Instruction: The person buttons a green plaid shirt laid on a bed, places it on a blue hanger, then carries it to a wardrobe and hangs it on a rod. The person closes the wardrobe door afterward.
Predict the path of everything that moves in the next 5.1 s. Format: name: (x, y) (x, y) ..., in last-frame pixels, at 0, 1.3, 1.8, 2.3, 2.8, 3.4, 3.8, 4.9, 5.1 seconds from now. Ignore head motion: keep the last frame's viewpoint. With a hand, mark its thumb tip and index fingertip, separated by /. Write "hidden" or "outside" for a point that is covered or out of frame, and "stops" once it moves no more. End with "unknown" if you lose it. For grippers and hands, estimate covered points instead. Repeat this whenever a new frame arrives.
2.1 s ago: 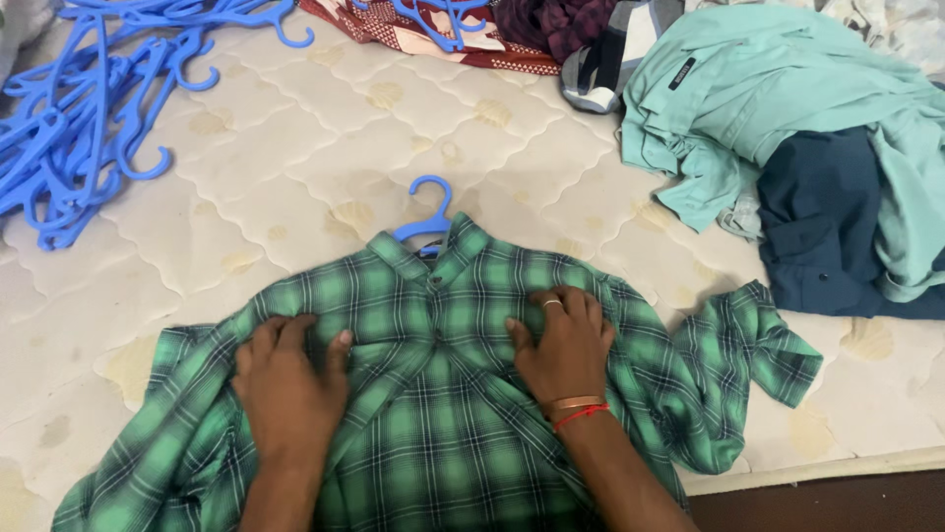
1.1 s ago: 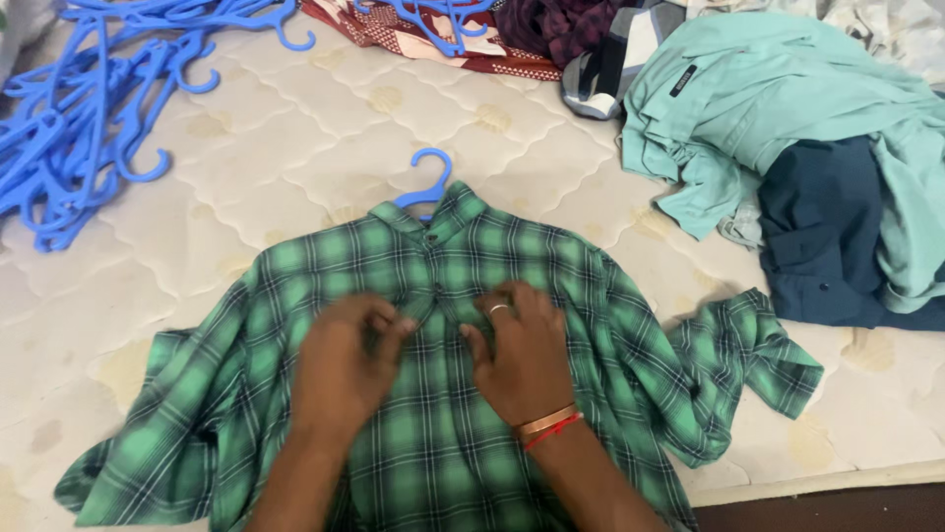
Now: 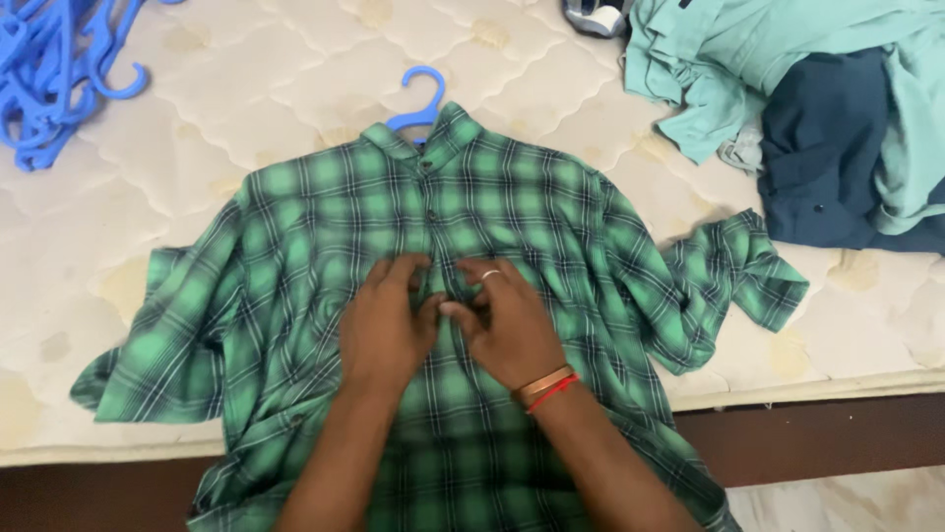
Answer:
green plaid shirt: (436, 325) (451, 335) (458, 340) (462, 346) (454, 359) (447, 364) (434, 391) (434, 407) (433, 407)
left hand: (437, 297)/(420, 263) (451, 305)/(445, 294) (456, 297)/(446, 292) (455, 296)/(436, 281) (450, 300)/(429, 298) (402, 375)/(368, 347) (381, 355)/(367, 332) (421, 406)/(419, 387) (428, 406)/(425, 388)
right hand: (447, 311)/(461, 262) (475, 299)/(459, 285) (464, 312)/(464, 287) (469, 306)/(473, 276) (456, 315)/(461, 302) (444, 359)/(472, 295) (491, 378)/(504, 335) (455, 393)/(439, 378) (451, 393)/(443, 375)

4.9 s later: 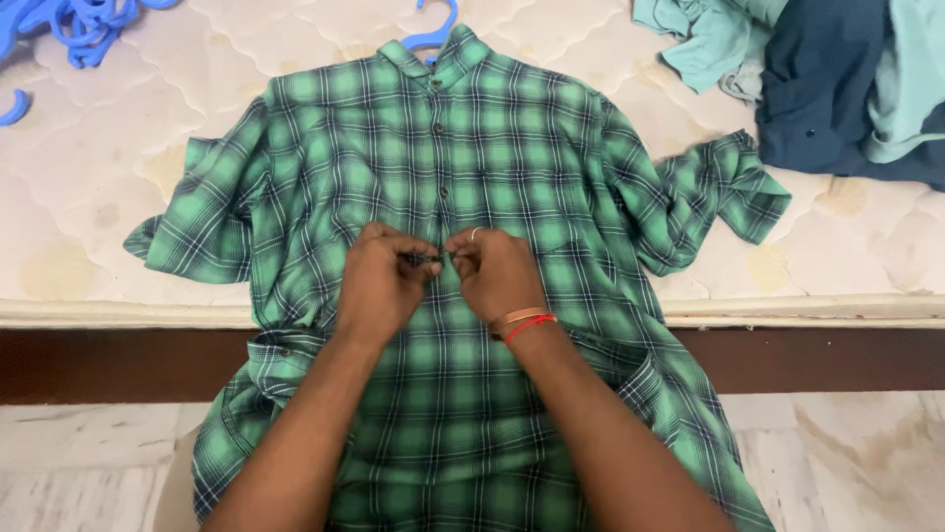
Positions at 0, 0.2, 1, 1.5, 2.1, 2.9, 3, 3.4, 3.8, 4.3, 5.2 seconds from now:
green plaid shirt: (446, 269) (444, 268) (450, 267) (451, 267) (450, 264) (444, 266) (442, 266) (430, 267) (435, 267) (438, 272) (447, 314)
blue plastic hanger: (434, 35) (434, 35) (434, 35) (434, 35) (434, 35) (435, 25) (430, 23) (412, 28) (412, 23) (424, 60) (424, 60)
left hand: (435, 266)/(434, 250) (441, 266)/(439, 251) (446, 264)/(443, 253) (452, 251)/(437, 244) (444, 249)/(423, 249) (325, 202)/(298, 179) (282, 199)/(260, 179) (286, 205)/(259, 181) (324, 224)/(282, 181) (388, 318)/(368, 290) (432, 327)/(419, 299)
right hand: (463, 259)/(451, 246) (460, 259)/(454, 243) (462, 255)/(463, 235) (455, 265)/(460, 234) (451, 255)/(461, 236) (549, 210)/(568, 189) (572, 206)/(596, 184) (559, 202)/(576, 187) (528, 211)/(551, 182) (475, 324)/(509, 293) (484, 317)/(488, 301)

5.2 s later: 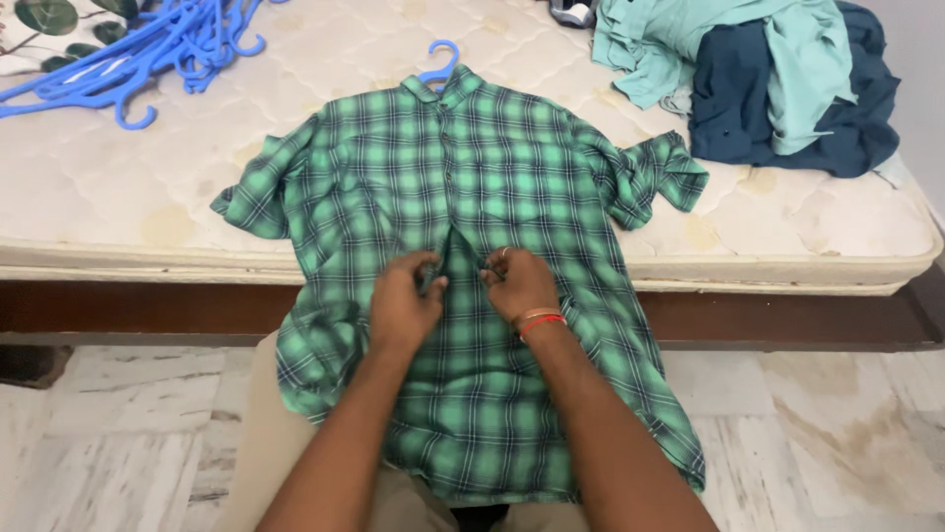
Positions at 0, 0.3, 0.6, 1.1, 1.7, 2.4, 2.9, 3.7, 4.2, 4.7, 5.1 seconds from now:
left hand: (444, 281)/(433, 258) (451, 292)/(441, 277) (443, 293)/(440, 280) (447, 299)/(442, 288) (446, 305)/(442, 289) (444, 307)/(440, 293) (443, 299)/(440, 294) (455, 302)/(449, 293) (451, 305)/(444, 303) (447, 291)/(448, 296) (448, 294)/(446, 295)
right hand: (485, 277)/(488, 266) (476, 287)/(482, 272) (467, 295)/(467, 281) (467, 293)/(467, 284) (461, 291)/(465, 285) (468, 293)/(470, 283) (464, 295)/(466, 284) (460, 300)/(462, 290) (459, 300)/(458, 293) (455, 304)/(457, 294) (453, 308)/(454, 294)

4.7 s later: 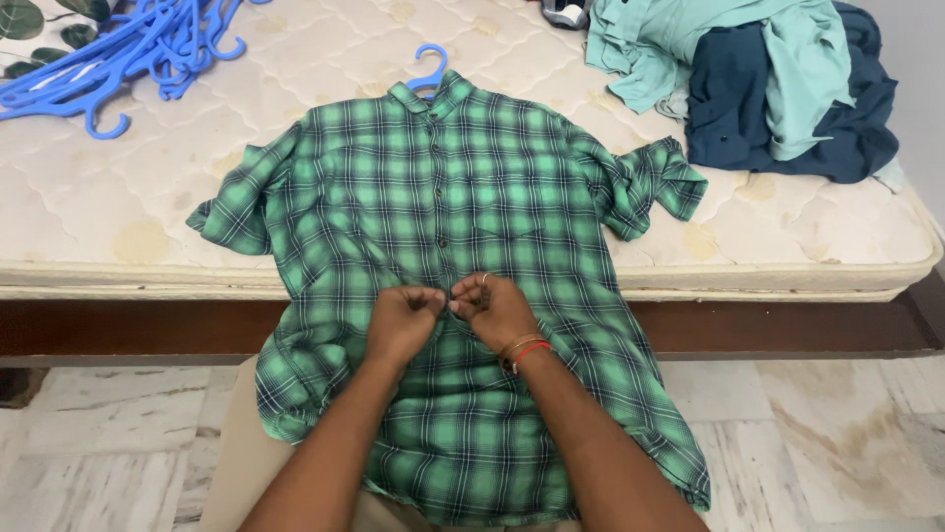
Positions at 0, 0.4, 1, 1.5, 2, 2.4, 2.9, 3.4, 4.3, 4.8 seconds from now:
left hand: (443, 293)/(444, 299) (444, 297)/(442, 297) (443, 295)/(444, 298) (417, 322)/(392, 320) (448, 342)/(430, 363) (474, 372)/(445, 349) (444, 396)/(443, 359) (442, 396)/(445, 363) (409, 311)/(416, 304) (432, 380)/(440, 365)
right hand: (452, 306)/(453, 296) (449, 310)/(451, 297) (455, 297)/(454, 294) (462, 318)/(474, 306) (504, 340)/(518, 314) (485, 342)/(509, 325) (455, 344)/(455, 332) (462, 390)/(468, 348) (398, 377)/(405, 363) (444, 433)/(475, 441)

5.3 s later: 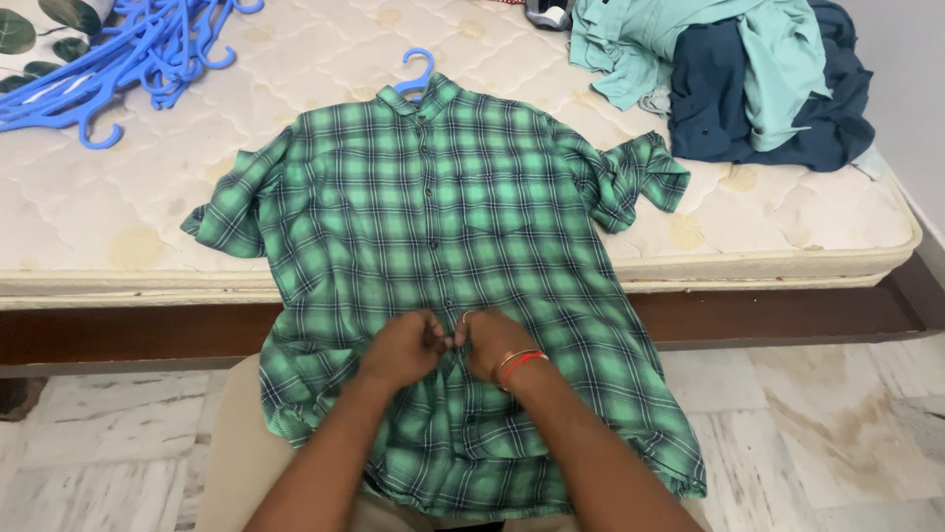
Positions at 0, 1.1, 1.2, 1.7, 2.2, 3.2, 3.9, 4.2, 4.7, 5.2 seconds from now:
left hand: (446, 347)/(434, 341) (454, 366)/(454, 351) (461, 356)/(454, 350) (457, 352)/(456, 347) (450, 347)/(450, 344) (452, 341)/(451, 346) (461, 344)/(449, 363) (464, 338)/(456, 357) (459, 330)/(441, 343) (436, 349)/(419, 354)
right hand: (475, 363)/(464, 344) (479, 352)/(472, 337) (480, 353)/(469, 337) (474, 346)/(465, 336) (461, 344)/(463, 336) (457, 342)/(458, 339) (308, 403)/(343, 400) (322, 403)/(317, 402) outside/(110, 511) (347, 390)/(323, 375)

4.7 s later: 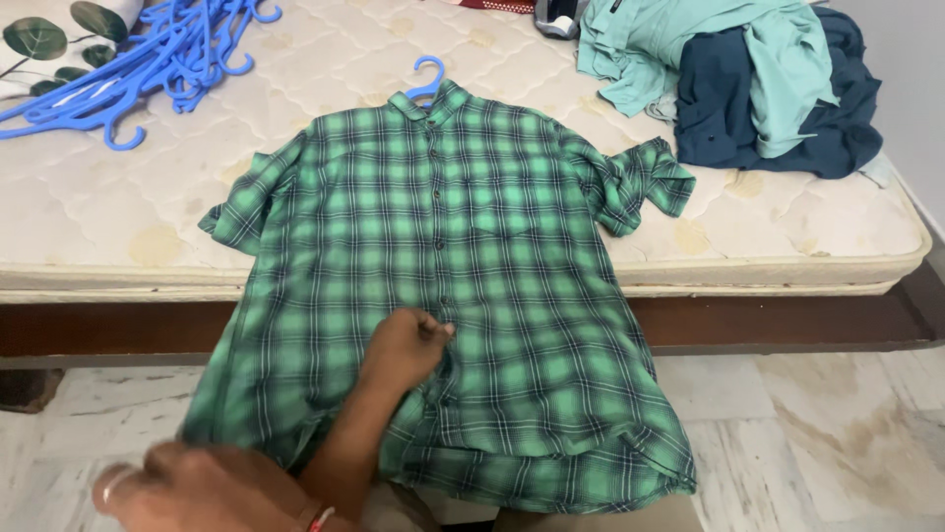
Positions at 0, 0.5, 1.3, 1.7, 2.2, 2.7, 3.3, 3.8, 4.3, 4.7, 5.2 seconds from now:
left hand: (455, 330)/(438, 343) (433, 348)/(416, 353) (430, 387)/(415, 375) (433, 373)/(430, 358) (431, 385)/(441, 363) (432, 385)/(438, 362) (432, 380)/(436, 361) (427, 381)/(433, 374) (436, 382)/(435, 383) (429, 375)/(434, 379) (427, 380)/(436, 379)
right hand: (127, 528)/(107, 500) (342, 384)/(318, 369) (464, 394)/(449, 379) (476, 357)/(476, 337) (463, 368)/(462, 344) (458, 368)/(457, 341) (456, 379)/(448, 342) (450, 381)/(446, 345) (449, 382)/(444, 348) (446, 377)/(446, 351) (445, 385)/(448, 362)

